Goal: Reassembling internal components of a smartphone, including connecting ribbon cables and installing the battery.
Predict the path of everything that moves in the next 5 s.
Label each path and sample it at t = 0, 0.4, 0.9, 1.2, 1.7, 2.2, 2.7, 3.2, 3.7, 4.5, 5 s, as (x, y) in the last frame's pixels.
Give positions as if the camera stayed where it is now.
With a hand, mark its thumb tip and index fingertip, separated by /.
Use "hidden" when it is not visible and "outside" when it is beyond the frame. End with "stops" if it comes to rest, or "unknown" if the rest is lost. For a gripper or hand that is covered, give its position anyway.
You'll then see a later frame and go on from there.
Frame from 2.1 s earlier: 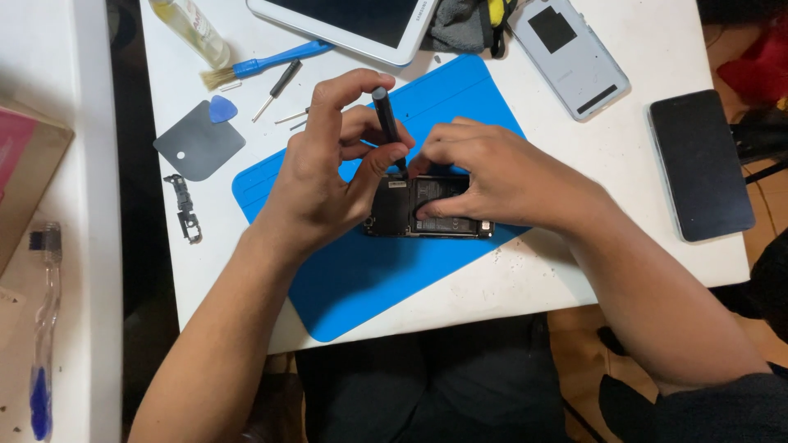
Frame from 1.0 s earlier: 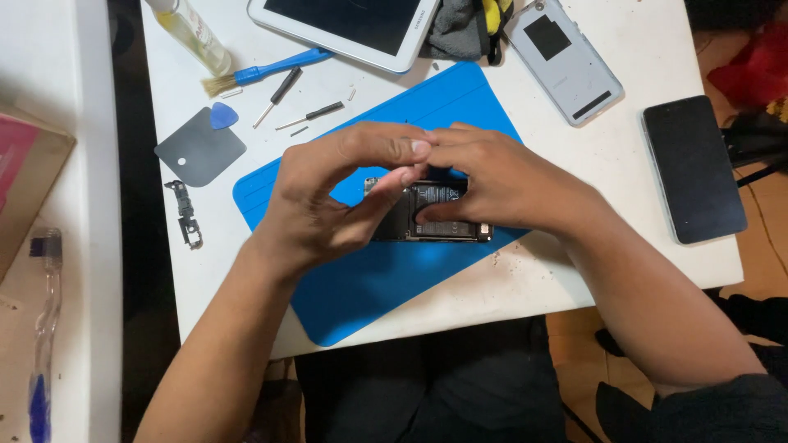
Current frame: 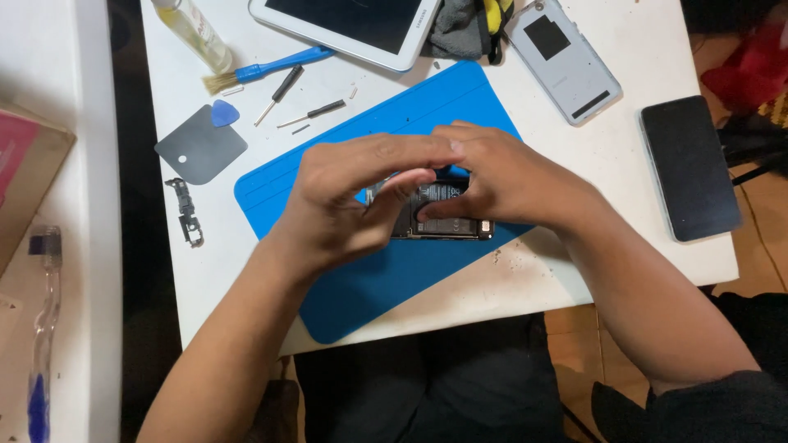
black precision screwdriver: (417, 163) (418, 156) (379, 132) (379, 131) (383, 137) (387, 151) (382, 159) (380, 149) (370, 131) (317, 89) (330, 92)
left hand: (427, 172)/(452, 157) (427, 168)/(444, 133) (385, 147)/(392, 92) (388, 151)/(391, 90) (393, 157)/(399, 100) (410, 152)/(411, 129) (376, 142)/(402, 128) (406, 156)/(415, 119) (385, 137)/(385, 96) (328, 84)/(305, 51) (341, 87)/(318, 61)
right hand: (421, 216)/(421, 178) (422, 218)/(412, 181) (426, 221)/(408, 183) (425, 222)/(399, 183) (424, 222)/(400, 185) (423, 221)/(396, 185) (424, 219)/(398, 184) (424, 219)/(399, 184) (423, 232)/(396, 183) (413, 194)/(420, 166) (422, 173)/(423, 155)

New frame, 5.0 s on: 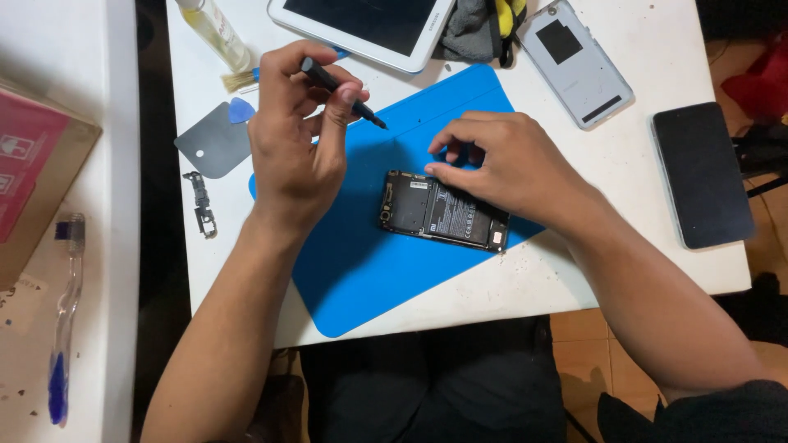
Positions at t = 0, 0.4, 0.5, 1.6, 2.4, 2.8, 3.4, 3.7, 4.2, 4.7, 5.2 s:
black precision screwdriver: (342, 91) (346, 96) (345, 95) (356, 104) (357, 109) (328, 217) (338, 220) (336, 224) (342, 232) (345, 239) (365, 232)
opened smartphone with exposed battery: (443, 210) (443, 210) (443, 210) (443, 210) (443, 210) (440, 220) (424, 223) (426, 226) (428, 229) (433, 228) (438, 222)
left hand: (353, 86)/(332, 61) (337, 80)/(316, 58) (335, 78)/(312, 55) (351, 92)/(332, 70) (360, 109)/(339, 56) (319, 220)/(283, 189) (327, 219)/(302, 193) (323, 220)/(299, 197) (332, 230)/(312, 202) (338, 235)/(318, 205) (376, 230)/(353, 214)
right hand: (430, 172)/(432, 155) (417, 161)/(415, 135) (418, 159)/(415, 135) (424, 155)/(420, 151) (428, 159)/(417, 146) (420, 186)/(418, 167) (432, 246)/(435, 200) (434, 245)/(439, 206) (437, 246)/(439, 213) (441, 248)/(444, 213) (447, 247)/(452, 211)

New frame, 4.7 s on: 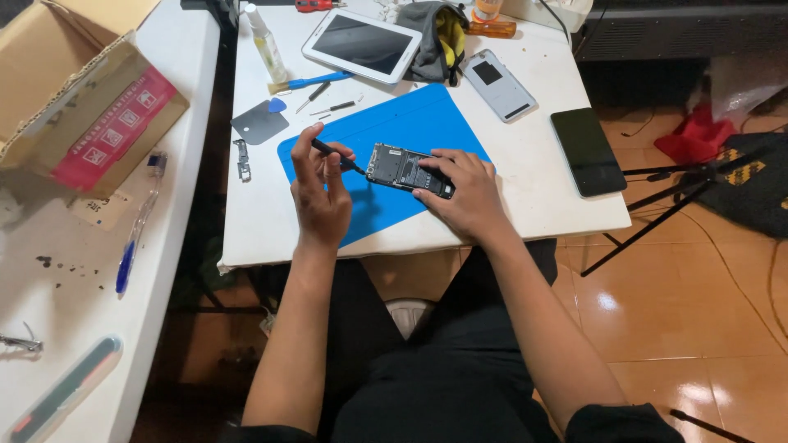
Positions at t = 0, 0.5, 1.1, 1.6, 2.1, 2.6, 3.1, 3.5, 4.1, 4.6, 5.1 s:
black precision screwdriver: (337, 156) (352, 137) (333, 129) (336, 130) (335, 131) (348, 139) (354, 140) (358, 143) stops
opened smartphone with exposed battery: (410, 171) (413, 158) (417, 150) (418, 150) (417, 150) (423, 146) stops
left hand: (332, 153)/(317, 124) (361, 145)/(344, 112) (335, 131)/(308, 99) (341, 131)/(306, 102) (342, 132)/(294, 104) (353, 134)/(302, 106) (356, 137)/(311, 104) (354, 141)/(318, 110) (355, 143)/(322, 112) stops
right hand: (417, 192)/(420, 163) (420, 183)/(425, 153) (424, 178)/(429, 142) (424, 175)/(429, 144) (425, 174)/(435, 145) (401, 178)/(409, 170) (408, 176)/(409, 171) (406, 178)/(409, 174) stops

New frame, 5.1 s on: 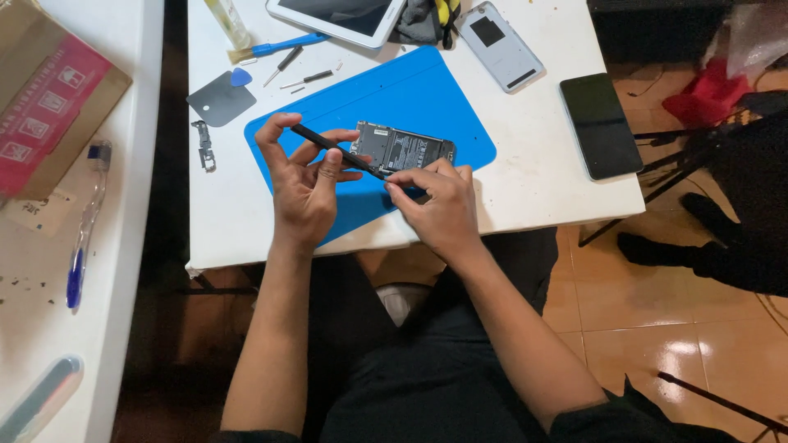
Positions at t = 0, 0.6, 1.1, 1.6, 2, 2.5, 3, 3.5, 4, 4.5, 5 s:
black precision screwdriver: (337, 151) (341, 152) (342, 153) (344, 151) (343, 151) (333, 147) (299, 134) (306, 136) (315, 134) (328, 154) (317, 143)
left hand: (333, 150)/(300, 119) (359, 158)/(307, 113) (357, 160)/(305, 114) (364, 169)/(313, 112) (363, 168)/(309, 110) (352, 160)/(291, 107) (320, 142)/(263, 107) (325, 146)/(278, 110) (337, 148)/(293, 107) (351, 156)/(327, 133) (329, 147)/(301, 116)
right hand: (387, 185)/(390, 183) (387, 188)/(391, 187) (389, 187)/(391, 187) (387, 188)/(391, 186) (384, 191)/(389, 187) (381, 194)/(387, 182) (382, 186)/(377, 154) stops

